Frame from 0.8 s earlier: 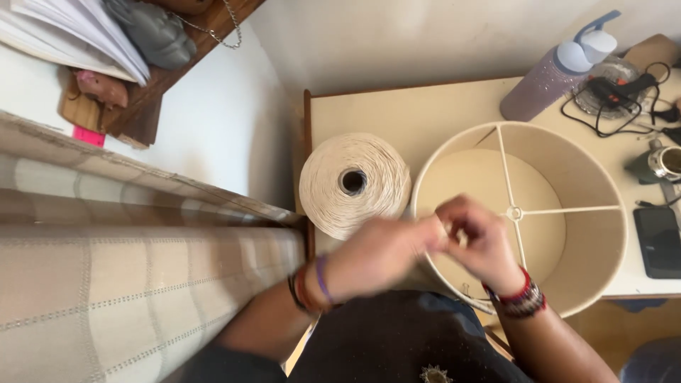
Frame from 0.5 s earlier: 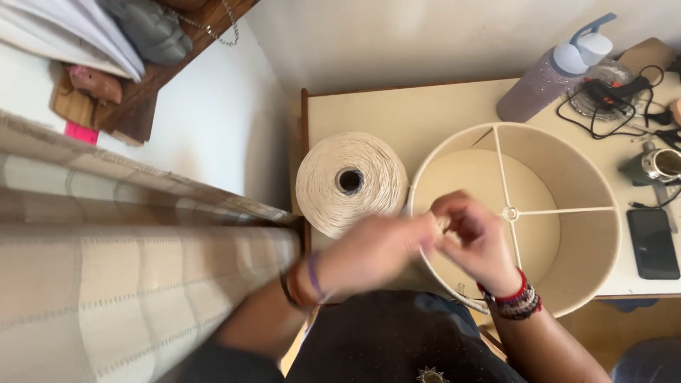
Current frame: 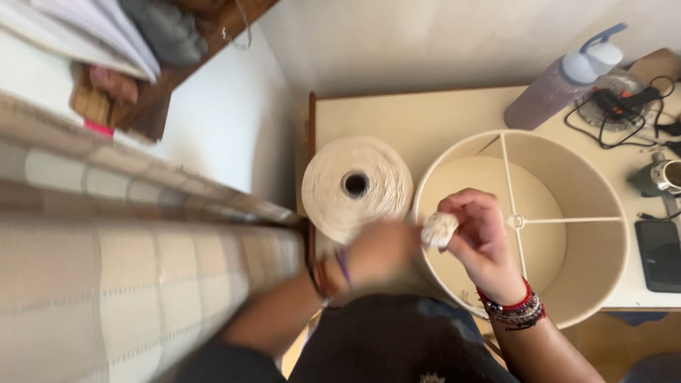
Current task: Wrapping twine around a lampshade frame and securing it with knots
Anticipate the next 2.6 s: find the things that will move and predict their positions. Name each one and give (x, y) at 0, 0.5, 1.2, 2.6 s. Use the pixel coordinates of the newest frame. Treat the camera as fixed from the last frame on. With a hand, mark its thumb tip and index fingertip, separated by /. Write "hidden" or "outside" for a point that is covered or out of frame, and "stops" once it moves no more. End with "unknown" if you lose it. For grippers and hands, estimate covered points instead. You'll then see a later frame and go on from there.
left hand: (441, 264)/(426, 255) (435, 258)/(440, 259) (434, 260)/(441, 263) (450, 273)/(447, 281)
right hand: (443, 235)/(452, 205) (437, 230)/(439, 215) (455, 227)/(461, 215) (461, 235)/(462, 213)

